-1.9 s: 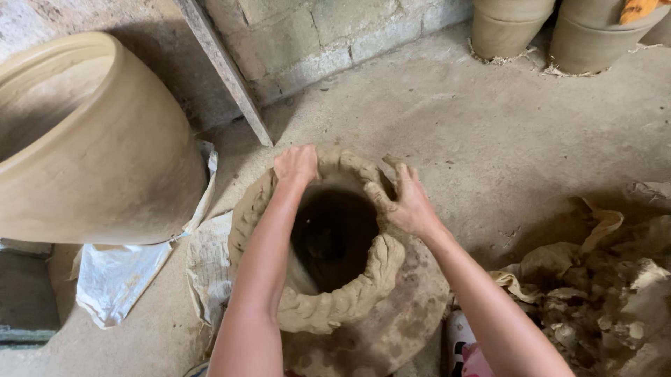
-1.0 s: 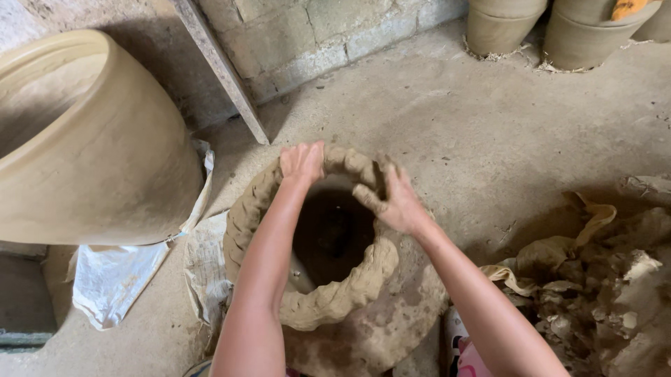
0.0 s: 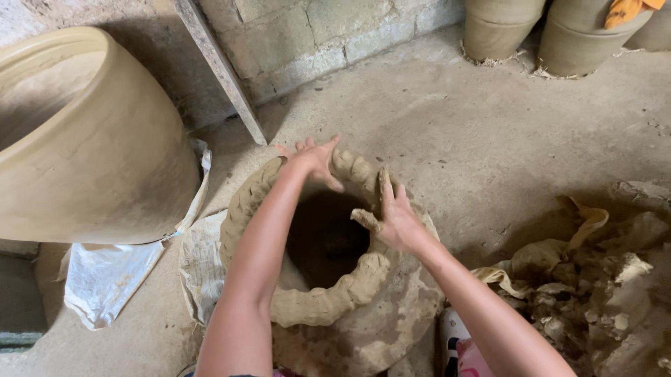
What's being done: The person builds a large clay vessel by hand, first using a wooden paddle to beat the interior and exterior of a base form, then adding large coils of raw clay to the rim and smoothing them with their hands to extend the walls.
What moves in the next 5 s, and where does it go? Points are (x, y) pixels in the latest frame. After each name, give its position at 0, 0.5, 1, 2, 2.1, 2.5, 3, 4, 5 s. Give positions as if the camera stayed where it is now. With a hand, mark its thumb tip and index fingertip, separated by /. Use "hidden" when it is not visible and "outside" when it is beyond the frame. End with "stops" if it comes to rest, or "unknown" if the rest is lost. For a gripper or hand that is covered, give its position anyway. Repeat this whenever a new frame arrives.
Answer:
left hand: (323, 173)/(320, 146) (328, 180)/(320, 133) (328, 185)/(324, 143) (313, 180)/(313, 159) (317, 182)/(317, 163) (320, 185)/(322, 154) (315, 184)/(315, 162) (316, 183)/(309, 149) (305, 178)/(320, 150)
right hand: (349, 214)/(386, 162) (370, 177)/(398, 143) (345, 230)/(391, 173) (355, 243)/(389, 198) (368, 200)/(408, 159) (348, 215)/(383, 170) (360, 191)/(407, 146) (354, 183)/(390, 145) (347, 217)/(377, 168)

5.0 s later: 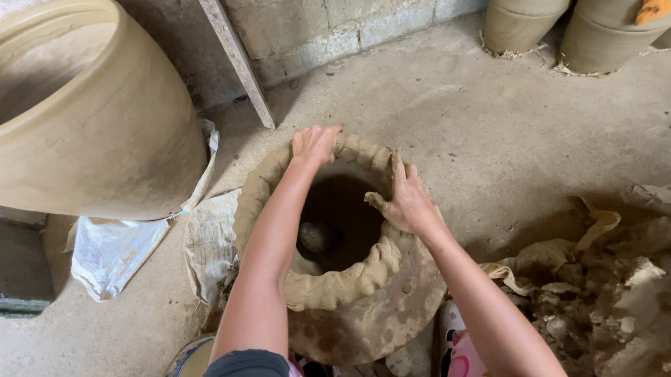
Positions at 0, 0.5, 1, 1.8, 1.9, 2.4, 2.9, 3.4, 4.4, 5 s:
wet clay vessel with coiled rim: (322, 221) (310, 223) (341, 210) (348, 213) (349, 213) (347, 210) (347, 212) (350, 210) (345, 213) (335, 215)
round clay-stained potter's wheel: (352, 274) (340, 270) (346, 260) (350, 263) (350, 263) (347, 262) (349, 264) (350, 263) (345, 266) (338, 266)
left hand: (324, 156)/(341, 127) (340, 178)/(334, 103) (270, 281)/(276, 271) (259, 225)/(281, 214) (253, 213)/(277, 207) (292, 280)/(308, 256) (240, 232)/(267, 226) (288, 264)/(304, 246) (285, 275)/(300, 254) (272, 291)/(278, 273)
right hand: (366, 197)/(401, 150) (353, 233)/(390, 187) (307, 206)/(298, 196) (334, 254)/(316, 256) (350, 256)/(334, 259) (320, 252)/(299, 259) (348, 251)/(331, 267) (326, 245)/(296, 248) (339, 256)/(306, 261) (309, 262)/(313, 271)

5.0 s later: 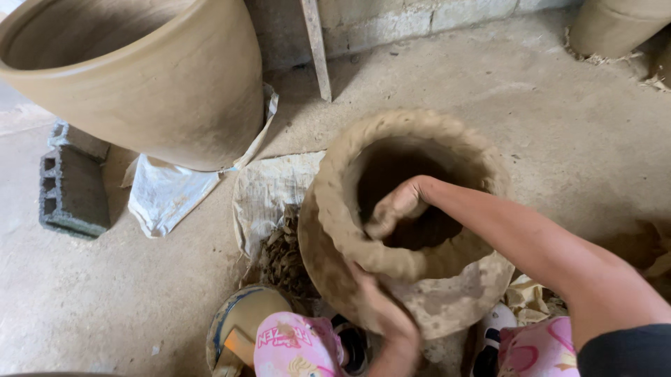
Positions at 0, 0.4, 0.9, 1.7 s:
left hand: (341, 256)/(340, 240) (319, 224)/(326, 203) (318, 211)/(329, 190) (332, 218)/(328, 206)
right hand: (375, 235)/(372, 244) (359, 231)/(371, 217) (353, 219)/(365, 209) (330, 201)/(360, 185)

